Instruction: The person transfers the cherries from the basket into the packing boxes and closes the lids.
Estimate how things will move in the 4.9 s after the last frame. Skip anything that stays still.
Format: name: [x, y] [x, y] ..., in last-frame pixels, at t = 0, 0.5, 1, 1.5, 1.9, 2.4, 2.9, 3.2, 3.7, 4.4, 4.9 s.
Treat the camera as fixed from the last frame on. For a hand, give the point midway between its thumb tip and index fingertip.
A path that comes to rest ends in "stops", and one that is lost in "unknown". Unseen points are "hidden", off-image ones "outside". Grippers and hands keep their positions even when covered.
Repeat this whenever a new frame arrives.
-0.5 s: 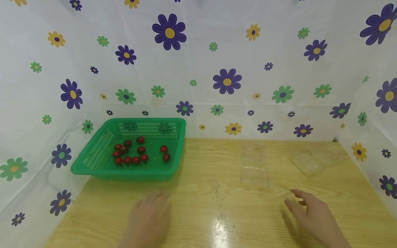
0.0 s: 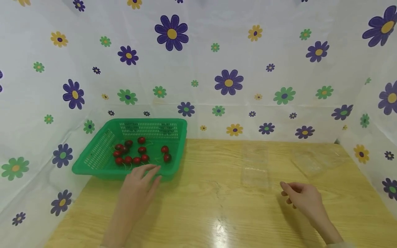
green plastic basket: [135, 148] [134, 148] [135, 149] [136, 149] [136, 150] [139, 153] [143, 156] [144, 157] [148, 159] [155, 163] [158, 165]
clear plastic clamshell box: [256, 168] [255, 167] [255, 167] [256, 169] [257, 173] [258, 177] [259, 179] [257, 181] [256, 186] [255, 190] [254, 192]
left hand: [157, 170] [163, 171] [164, 171] [165, 172] [167, 173] [172, 176] [178, 180] [179, 180] [186, 183] [195, 188] [199, 189]
right hand: [269, 182] [261, 178] [260, 178] [261, 182] [262, 188] [264, 192] [265, 194] [264, 197] [263, 205] [260, 211] [259, 210]

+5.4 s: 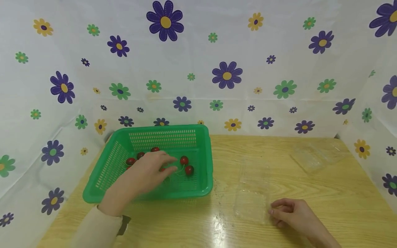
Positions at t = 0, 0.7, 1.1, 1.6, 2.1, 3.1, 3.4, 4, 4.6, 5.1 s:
pair of red cherries: [187, 165] [187, 165] [187, 165] [187, 165] [182, 166] [167, 168] [169, 166] [171, 162] [173, 161] [183, 162]
left hand: [173, 163] [164, 165] [169, 163] [169, 167] [169, 162] [165, 159] [167, 157] [172, 154] [175, 153] [185, 155]

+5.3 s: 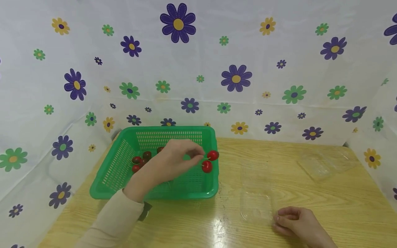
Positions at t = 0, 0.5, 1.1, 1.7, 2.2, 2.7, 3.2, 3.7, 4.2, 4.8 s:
pair of red cherries: [210, 161] [228, 177] [255, 194] [265, 208] [259, 206] [266, 208] stops
left hand: [197, 157] [214, 172] [241, 190] [251, 199] [245, 198] [244, 198] [245, 202] [244, 202] [252, 204] [215, 181]

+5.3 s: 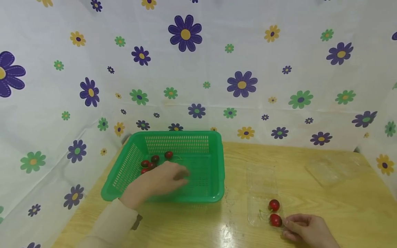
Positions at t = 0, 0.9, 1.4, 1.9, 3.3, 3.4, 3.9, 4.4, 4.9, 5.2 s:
pair of red cherries: hidden hidden [175, 178] [175, 177] [175, 178] [175, 178] [176, 181] [178, 180] [181, 179] [183, 177]
left hand: [183, 177] [174, 184] [175, 187] [169, 185] [171, 172] [171, 172] [171, 170] [173, 168] [175, 168] [177, 166]

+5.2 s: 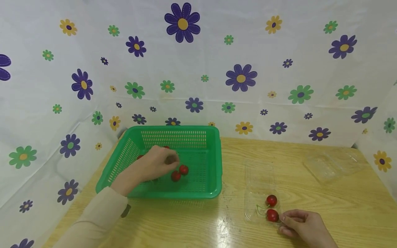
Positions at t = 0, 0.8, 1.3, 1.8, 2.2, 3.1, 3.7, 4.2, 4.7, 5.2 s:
pair of red cherries: [180, 173] [186, 172] [189, 172] [193, 173] [197, 174] [204, 176] [209, 179] [213, 183] [219, 187] [225, 190]
left hand: [173, 162] [180, 163] [184, 164] [187, 165] [191, 166] [197, 168] [202, 170] [206, 174] [212, 177] [219, 181]

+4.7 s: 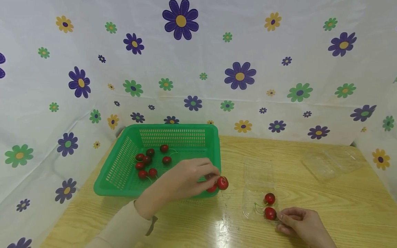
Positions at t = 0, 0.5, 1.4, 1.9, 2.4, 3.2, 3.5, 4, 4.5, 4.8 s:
pair of red cherries: [217, 185] [224, 189] [242, 205] [253, 212] stops
left hand: [210, 176] [217, 180] [237, 193] [247, 198] [252, 197] [251, 192] [247, 196] [249, 202] stops

